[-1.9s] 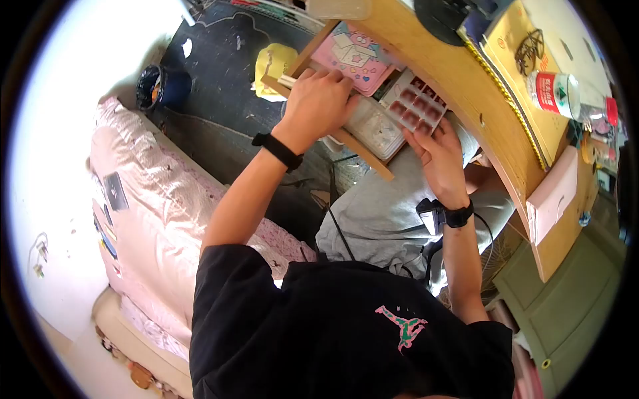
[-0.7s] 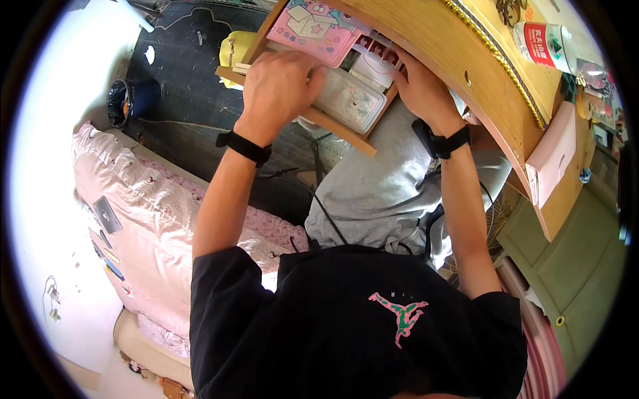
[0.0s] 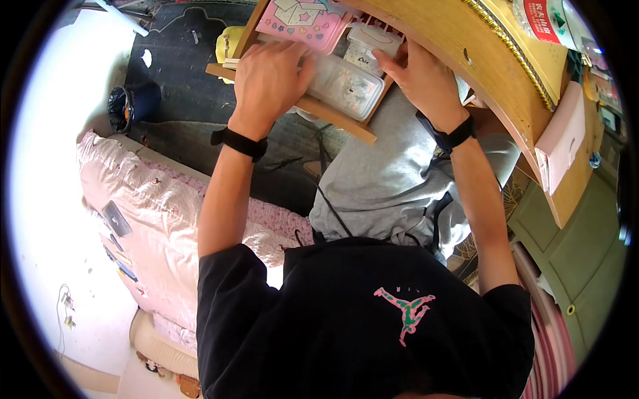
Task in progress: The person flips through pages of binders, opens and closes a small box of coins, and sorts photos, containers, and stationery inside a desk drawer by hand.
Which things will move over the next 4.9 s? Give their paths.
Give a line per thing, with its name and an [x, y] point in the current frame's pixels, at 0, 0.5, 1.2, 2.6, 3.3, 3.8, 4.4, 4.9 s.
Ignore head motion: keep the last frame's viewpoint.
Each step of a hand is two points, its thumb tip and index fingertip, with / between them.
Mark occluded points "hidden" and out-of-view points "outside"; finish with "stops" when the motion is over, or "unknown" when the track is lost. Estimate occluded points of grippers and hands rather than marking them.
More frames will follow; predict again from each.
sheet of red ID photos: [377, 20] hidden hidden hidden hidden [371, 34] [390, 44] [378, 39]
left hand: [309, 55]/[303, 53] [310, 56]/[302, 58] [385, 64]/[372, 52] [369, 22]/[363, 18] [358, 19]/[360, 21] [356, 58]/[350, 46] [333, 91]/[352, 63] [296, 95]/[342, 75]
right hand: [378, 54]/[395, 29] [391, 41]/[406, 39] [403, 42]/[408, 41] [397, 56]/[403, 38] [407, 48]/[418, 33] [389, 71]/[387, 55] [388, 82]/[386, 71] [388, 80]/[383, 69]

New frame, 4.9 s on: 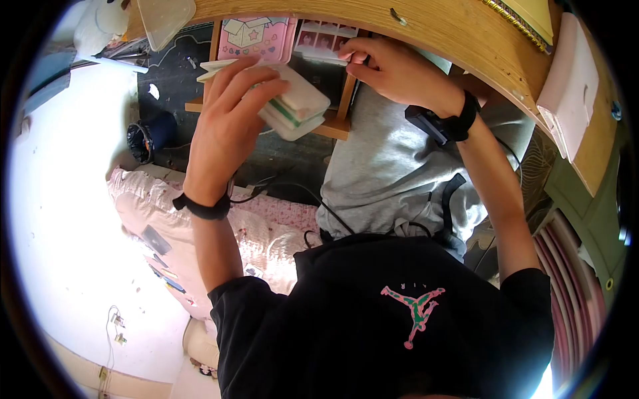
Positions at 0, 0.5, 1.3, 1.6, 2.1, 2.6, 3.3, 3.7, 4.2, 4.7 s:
clear plastic sticker box: [290, 102] [300, 123] [366, 94] [421, 101] [453, 94] [418, 86] [394, 99] [376, 107] [395, 82] [395, 82]
stack of small translucent binders: [218, 70] [218, 70] [218, 70] [218, 70] [218, 70] [218, 70] [218, 70] [218, 70] [247, 83] [254, 86]
left hand: [253, 114]/[282, 85] [267, 135]/[297, 108] [368, 168]/[314, 71] [388, 87]/[320, 18] [449, 27]/[410, 5] [418, 171]/[409, 68] [411, 173]/[332, 39] [357, 136]/[279, 68] [240, 77]/[243, 62] [250, 74]/[241, 64]
right hand: [350, 68]/[345, 57] [325, 151]/[305, 83] [432, 116]/[373, 46] [481, 115]/[378, 60] [498, 103]/[397, 63] [474, 100]/[391, 66] [440, 143]/[378, 82] [418, 141]/[392, 76] [427, 88]/[412, 55] [423, 87]/[414, 58]

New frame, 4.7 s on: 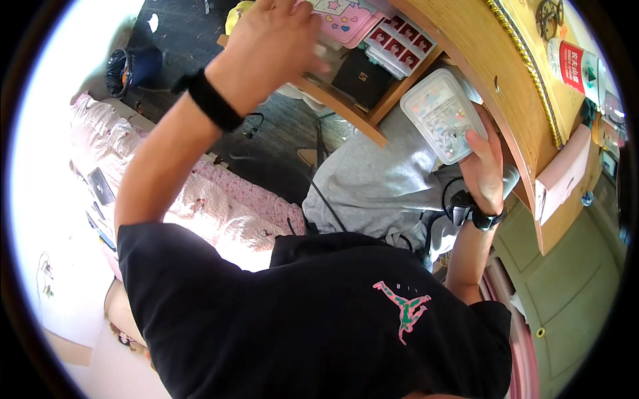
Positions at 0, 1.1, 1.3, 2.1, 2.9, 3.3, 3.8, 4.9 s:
clear plastic sticker box: [443, 116] [454, 145] [450, 143] [419, 110] hidden hidden hidden [339, 69]
black coin box with gold logo: [362, 79] [375, 77] [372, 76] [365, 85] [379, 80] [361, 65] [397, 75] [423, 122]
stack of small translucent binders: [321, 56] [293, 31] stops
left hand: [326, 42]/[322, 28] [364, 61]/[346, 55] [359, 66]/[341, 59] [310, 90]/[317, 46] [302, 57]/[335, 37] [279, 32]/[319, 23] [342, 69]/[342, 31] [397, 105]/[408, 74]
right hand: [469, 133]/[460, 103] [476, 161]/[470, 130] [474, 160]/[468, 128] [446, 113]/[439, 91] [385, 87]/[395, 77] [361, 89]/[375, 64] [439, 75]/[428, 54] [411, 123]/[447, 82]

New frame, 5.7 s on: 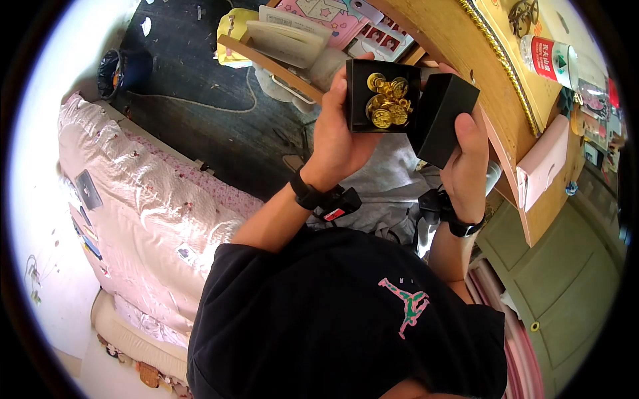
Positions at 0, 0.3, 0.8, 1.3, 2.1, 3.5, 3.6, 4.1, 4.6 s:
clear plastic sticker box: [329, 68] [329, 68] [329, 68] [329, 68] [329, 68] [329, 68] [329, 68] [369, 89] [368, 67]
black coin box with gold logo: [385, 97] [384, 98] [385, 98] [382, 98] [382, 97] [402, 94] [411, 92] [420, 87] [405, 87]
left hand: [337, 74]/[367, 54] [336, 74]/[369, 55] [335, 73]/[368, 55] [335, 75]/[365, 53] [331, 73]/[368, 55] [389, 81]/[387, 70] [394, 73]/[389, 66] [344, 66]/[356, 63] [311, 58]/[326, 46]
right hand: [456, 110]/[443, 70] [471, 113]/[444, 71] [472, 119]/[447, 70] unknown

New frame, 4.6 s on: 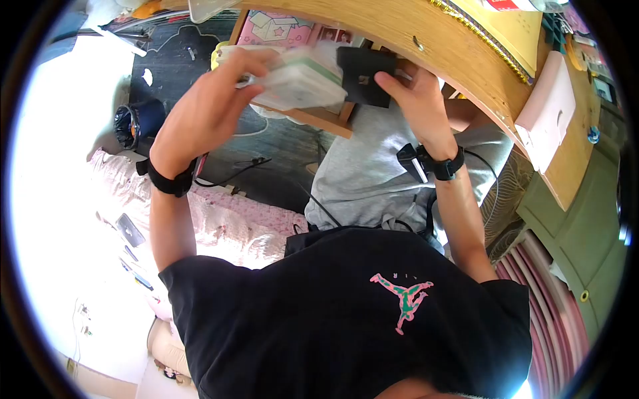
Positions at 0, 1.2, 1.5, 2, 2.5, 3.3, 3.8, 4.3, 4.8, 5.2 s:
clear plastic sticker box: [297, 80] [264, 52] [276, 67] [326, 99] [313, 94] [319, 63] [360, 59] [387, 69] stops
black coin box with gold logo: [365, 77] [323, 80] [316, 94] [316, 94] [316, 94] [316, 94] [316, 94] [332, 91] [317, 84] [314, 89]
stack of small translucent binders: [238, 55] [238, 55] [238, 55] [238, 55] [261, 87] [256, 81] [255, 81] [259, 57] stops
left hand: [254, 89]/[260, 74] [224, 67]/[226, 56] [238, 70]/[241, 58] [309, 89]/[326, 79] [292, 65]/[302, 43] [270, 69]/[270, 58] [279, 64]/[278, 44] [324, 93]/[310, 65] [314, 79]/[317, 59] [312, 74]/[320, 66]
right hand: [381, 74]/[392, 47] [346, 85]/[339, 74] [344, 83]/[337, 70] [359, 61]/[356, 58] [333, 95]/[343, 84] [349, 62]/[358, 62] [396, 62]/[394, 63] [418, 73]/[418, 54] [414, 77]/[417, 59] [416, 77]/[416, 60]

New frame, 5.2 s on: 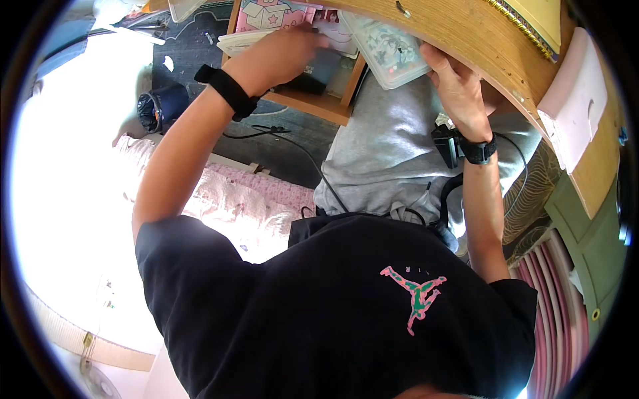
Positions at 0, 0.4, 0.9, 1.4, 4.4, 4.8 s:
clear plastic sticker box: [386, 48] [387, 49] [385, 48] [389, 67] hidden [328, 16]
black coin box with gold logo: [313, 70] [304, 73] [298, 70] [282, 70] hidden [301, 74]
left hand: [313, 54]/[322, 45] [304, 44]/[303, 44] [298, 53]/[310, 48] [262, 52]/[279, 42] unknown
right hand: [422, 52]/[423, 33] [429, 49]/[428, 29] [426, 49]/[425, 29] [424, 66]/[423, 50] unknown

